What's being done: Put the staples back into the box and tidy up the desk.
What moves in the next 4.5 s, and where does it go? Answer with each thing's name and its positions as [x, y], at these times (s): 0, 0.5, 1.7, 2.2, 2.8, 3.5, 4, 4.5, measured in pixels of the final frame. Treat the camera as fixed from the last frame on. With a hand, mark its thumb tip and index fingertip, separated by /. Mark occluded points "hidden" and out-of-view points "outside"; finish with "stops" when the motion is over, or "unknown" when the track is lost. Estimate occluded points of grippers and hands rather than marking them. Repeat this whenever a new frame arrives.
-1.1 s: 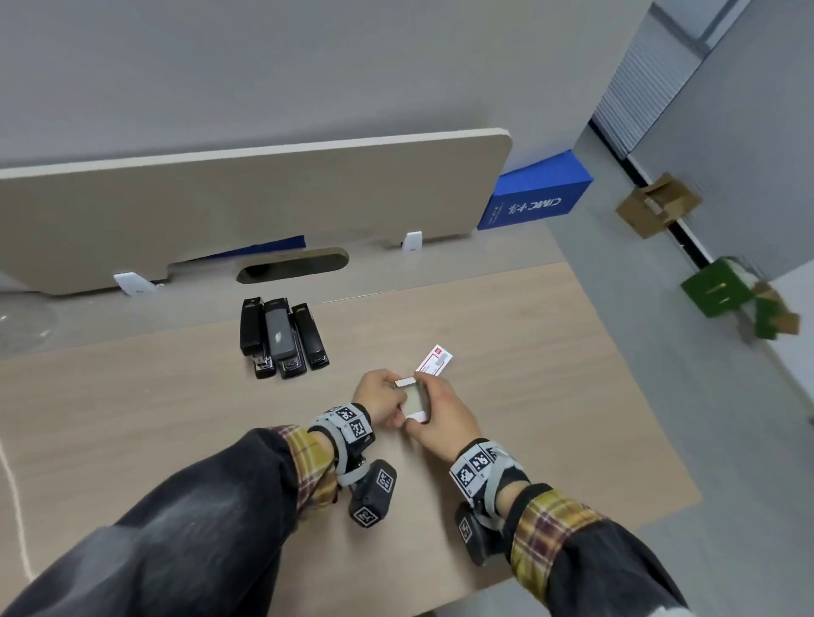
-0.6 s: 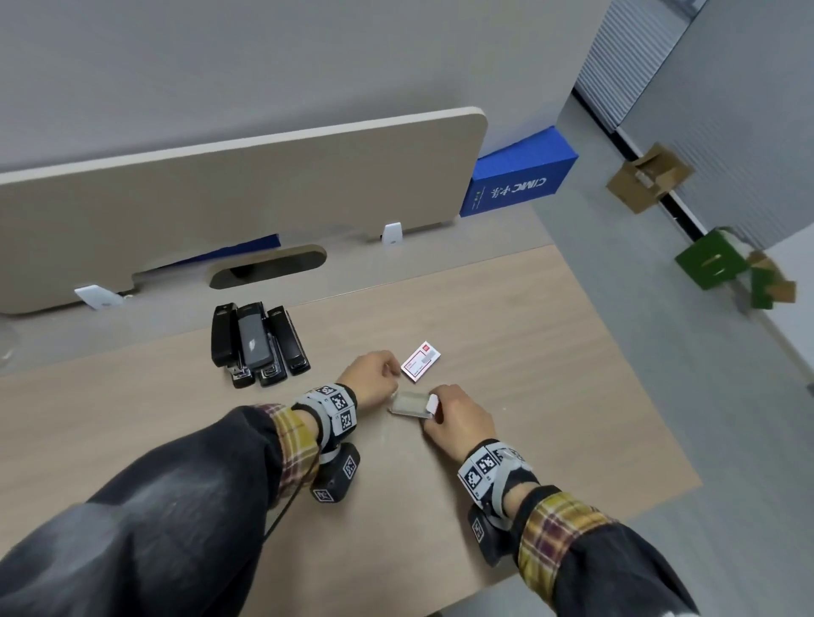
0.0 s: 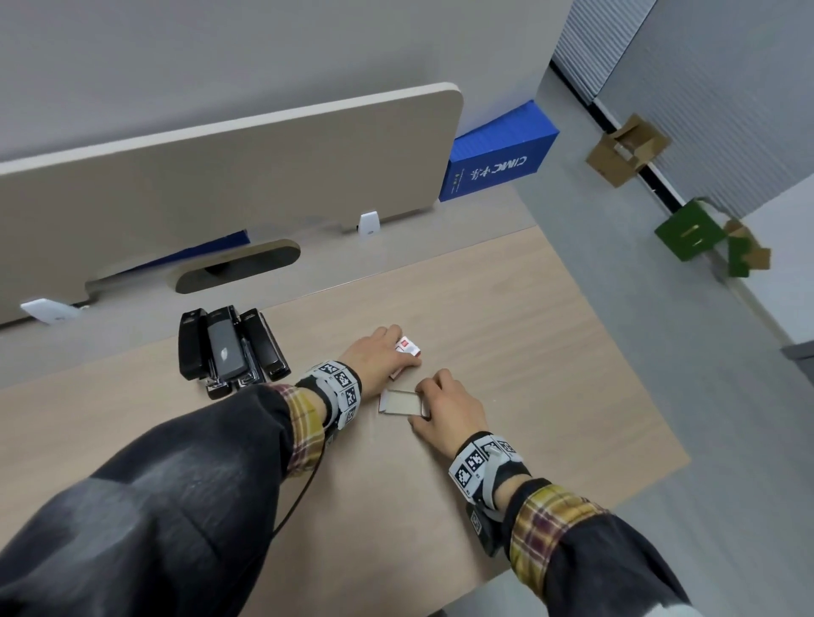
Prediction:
red and white staple box sleeve: [407, 349] [366, 374] [373, 381] [374, 376] [375, 378] [370, 377] [366, 375] [343, 364]
small inner tray of staples: [402, 403] [404, 399] [409, 385] [400, 375] hidden hidden hidden hidden
left hand: [403, 373]/[422, 358] [361, 378]/[362, 360] [365, 396]/[372, 373] [370, 390]/[375, 369] [369, 393]/[376, 369] [366, 391]/[371, 368] [365, 390]/[369, 365] [321, 383]/[317, 371]
right hand: [412, 418]/[422, 397] [411, 416]/[424, 397] [404, 396]/[400, 375] [402, 393]/[416, 348] [383, 382]/[384, 361] [392, 374]/[393, 368] [376, 380]/[376, 359] [366, 361]/[370, 357]

